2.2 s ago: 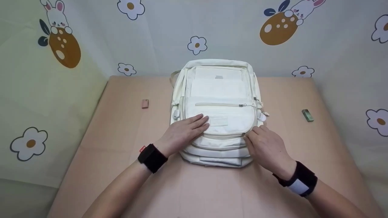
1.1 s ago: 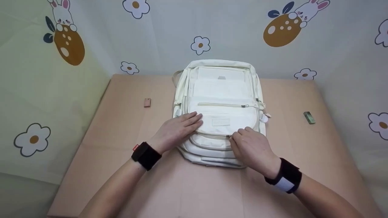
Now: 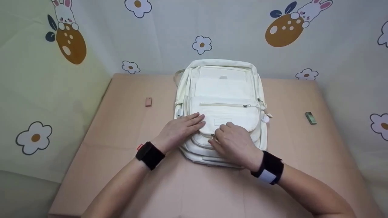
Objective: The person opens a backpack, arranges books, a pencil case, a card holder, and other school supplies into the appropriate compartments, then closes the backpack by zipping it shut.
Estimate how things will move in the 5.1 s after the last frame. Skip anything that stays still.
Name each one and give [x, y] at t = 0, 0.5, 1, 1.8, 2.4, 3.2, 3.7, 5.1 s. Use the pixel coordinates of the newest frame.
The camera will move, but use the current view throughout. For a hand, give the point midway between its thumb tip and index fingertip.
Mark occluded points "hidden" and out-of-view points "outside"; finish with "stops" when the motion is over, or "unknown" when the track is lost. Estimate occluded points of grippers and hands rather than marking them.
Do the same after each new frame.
left hand: [196, 128] [197, 128] [201, 138] [201, 140] [192, 136] [194, 138] [189, 136] [183, 125]
right hand: [214, 141] [231, 133] [230, 134] [231, 135] [230, 134] [213, 136] [213, 137] [205, 132]

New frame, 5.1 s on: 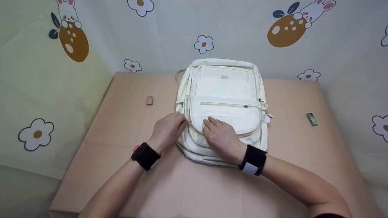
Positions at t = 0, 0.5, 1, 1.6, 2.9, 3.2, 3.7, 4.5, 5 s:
green eraser: [312, 119] [312, 119] [312, 119] [312, 119] [312, 119] [312, 119] [310, 118] [309, 116] [280, 98]
left hand: [184, 124] [183, 109] [184, 102] [190, 110] [199, 102] [198, 97] [194, 91] [195, 88] [196, 86]
right hand: [205, 131] [206, 131] [207, 132] [227, 135] [253, 107] [259, 104] [303, 112] [308, 118] [279, 103]

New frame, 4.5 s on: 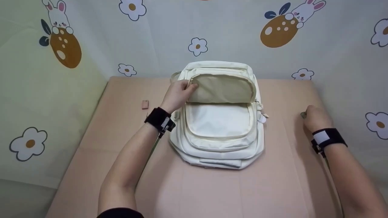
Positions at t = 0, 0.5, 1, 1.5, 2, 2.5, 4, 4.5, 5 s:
green eraser: [304, 115] [274, 98] [226, 108] stops
pink eraser: [145, 104] [145, 104] [145, 104] [145, 104] [145, 104] hidden [189, 115] [212, 108] [211, 110]
left hand: [190, 91] [190, 89] [191, 89] [190, 90] [190, 92] [171, 95] [186, 120] [209, 111] [205, 101]
right hand: [303, 116] [274, 103] [226, 112] [234, 96] [241, 93] stops

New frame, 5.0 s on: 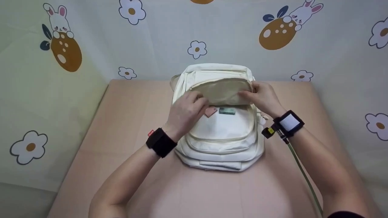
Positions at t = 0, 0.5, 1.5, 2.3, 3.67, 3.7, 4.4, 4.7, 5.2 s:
left hand: [204, 104] [198, 102] [200, 135] [200, 140] [181, 106] [181, 106] [180, 110] [180, 118] [180, 119]
right hand: [240, 95] [242, 99] [235, 137] [233, 140] [206, 138] [206, 138] [206, 138] [207, 138] [203, 137]

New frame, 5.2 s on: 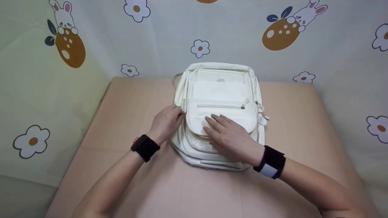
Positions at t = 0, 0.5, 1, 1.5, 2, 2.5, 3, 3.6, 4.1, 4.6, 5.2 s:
left hand: [182, 117] [181, 117] [182, 124] [182, 128] [182, 129] [182, 129] [185, 137] [186, 138] [186, 138] [191, 141] [201, 144]
right hand: [205, 136] [195, 137] [196, 136] [203, 137] [222, 139] [221, 140] [221, 141] [229, 137] [239, 139] stops

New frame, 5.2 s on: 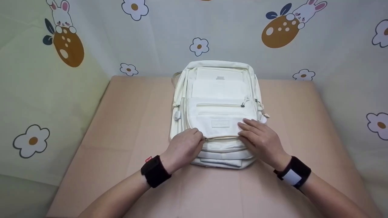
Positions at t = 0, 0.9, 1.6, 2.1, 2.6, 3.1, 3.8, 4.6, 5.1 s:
left hand: [200, 142] [201, 143] [214, 144] [202, 136] [202, 137] [201, 138] [201, 138] [221, 139] [222, 138]
right hand: [238, 137] [245, 134] [245, 134] [245, 134] [244, 133] [221, 149] [243, 144] stops

